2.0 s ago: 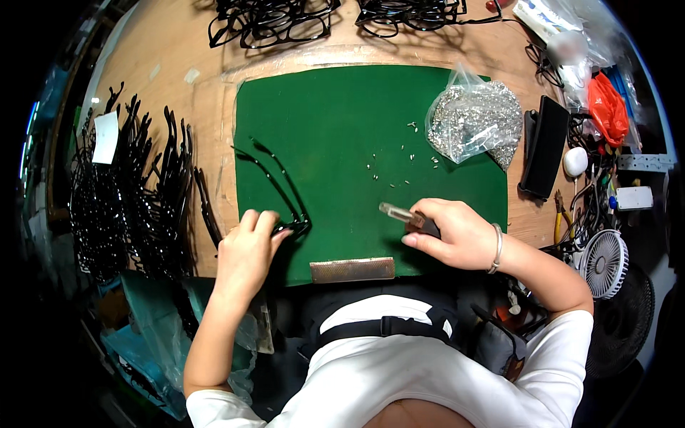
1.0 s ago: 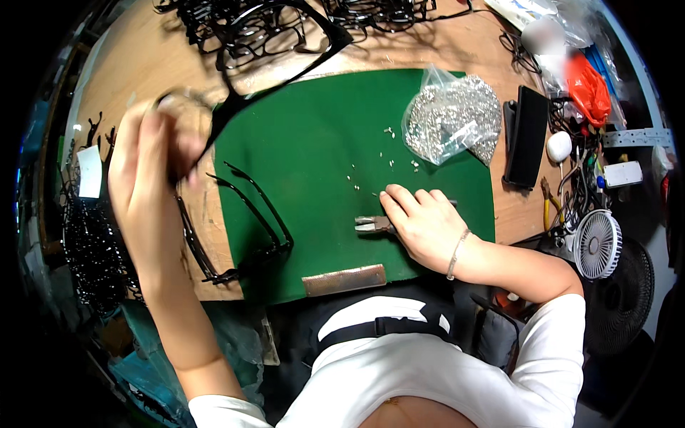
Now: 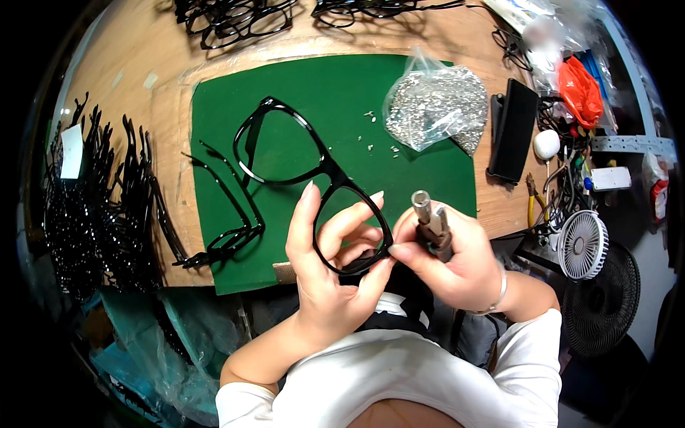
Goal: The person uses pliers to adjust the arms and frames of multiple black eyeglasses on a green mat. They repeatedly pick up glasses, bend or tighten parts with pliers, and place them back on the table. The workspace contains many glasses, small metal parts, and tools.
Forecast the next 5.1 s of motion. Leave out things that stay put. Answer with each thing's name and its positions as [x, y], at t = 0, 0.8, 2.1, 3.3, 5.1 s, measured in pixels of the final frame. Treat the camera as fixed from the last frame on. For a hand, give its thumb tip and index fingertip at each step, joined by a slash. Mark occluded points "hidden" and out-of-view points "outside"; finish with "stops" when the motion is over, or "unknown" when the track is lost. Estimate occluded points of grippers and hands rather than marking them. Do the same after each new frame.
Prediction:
metal pliers with dark handles: [432, 227] [406, 280] [351, 175] [393, 193] [377, 212]
black eyeglass frame: [331, 171] [328, 187] [302, 260] [358, 284] [332, 330]
left hand: [386, 256]/[308, 186] [361, 293]/[295, 194] [337, 333]/[275, 242] [370, 289]/[352, 239] [338, 328]/[336, 280]
right hand: [395, 249]/[400, 235] [400, 307]/[396, 288] [366, 192]/[366, 176] [362, 234]/[366, 235] [370, 233]/[377, 218]

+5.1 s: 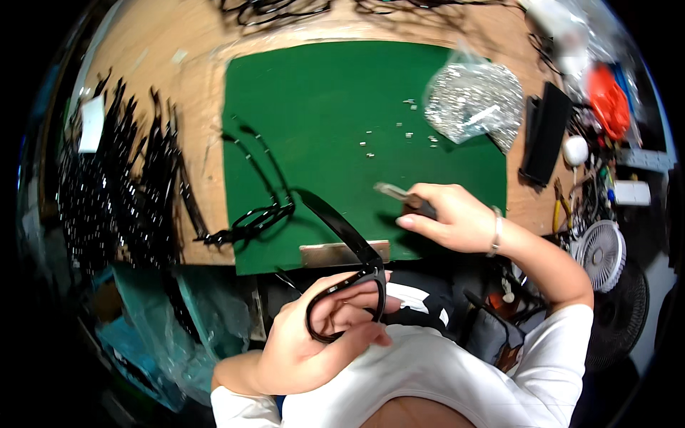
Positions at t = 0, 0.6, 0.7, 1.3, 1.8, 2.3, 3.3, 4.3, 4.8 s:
metal pliers with dark handles: [412, 200] [407, 197] [400, 210] [347, 165] [412, 169] [394, 184] [472, 217] [445, 206] [447, 212]
black eyeglass frame: [369, 316] [256, 230] stops
black eyeglass frame: hidden hidden hidden [319, 2] [298, 153] [351, 171] [374, 151] [387, 156] [382, 160]
left hand: [369, 316]/[373, 265] [278, 224]/[253, 174] [270, 108]/[248, 77] outside/[269, 11] [356, 290]/[270, 191] [390, 263]/[290, 173] [427, 243]/[361, 167] [417, 270]/[353, 164] [412, 277]/[342, 165]
right hand: [404, 221]/[411, 207] [397, 219]/[402, 209] [393, 229]/[397, 213] [373, 171]/[360, 136] [421, 188]/[423, 171] [411, 196]/[411, 182] [429, 236]/[439, 224] [419, 250]/[420, 254] [422, 255]/[417, 249]

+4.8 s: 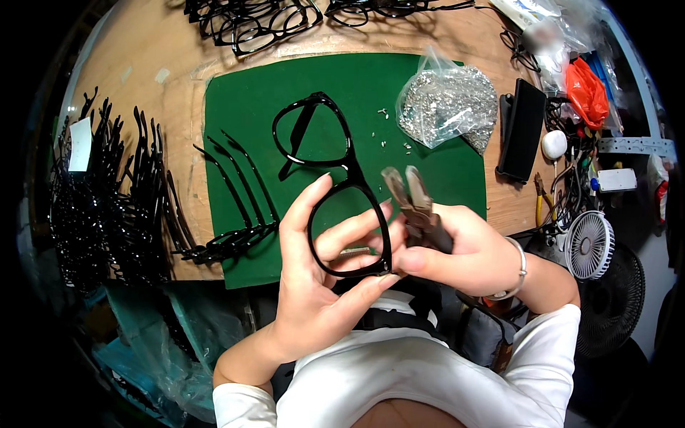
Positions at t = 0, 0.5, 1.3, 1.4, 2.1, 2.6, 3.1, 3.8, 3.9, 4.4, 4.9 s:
metal pliers with dark handles: [418, 216] [398, 275] [383, 181] [372, 183] [398, 189] [413, 187] [415, 197] [398, 201] [397, 200] [395, 267] [408, 253]
black eyeglass frame: [353, 171] [348, 179] [327, 239] [337, 236] [376, 292] [389, 282] [390, 311] [379, 306] [378, 306] [364, 317] [370, 314]
left hand: [390, 281]/[315, 179] [378, 286]/[314, 183] [353, 312]/[302, 238] [356, 309]/[311, 231] [379, 293]/[362, 240] [393, 287]/[379, 232] [382, 318]/[378, 244] [379, 309]/[372, 247] [374, 312]/[372, 246] [361, 320]/[366, 274] [367, 314]/[370, 263]
right hand: [396, 258]/[393, 253] [397, 298]/[414, 282] [398, 196]/[391, 181] [394, 193]/[388, 180] [395, 210]/[399, 198] [388, 225]/[391, 231] [401, 235]/[396, 246] [377, 244]/[386, 242] [374, 248]/[384, 247] [392, 295]/[405, 285] [405, 284]/[419, 264]

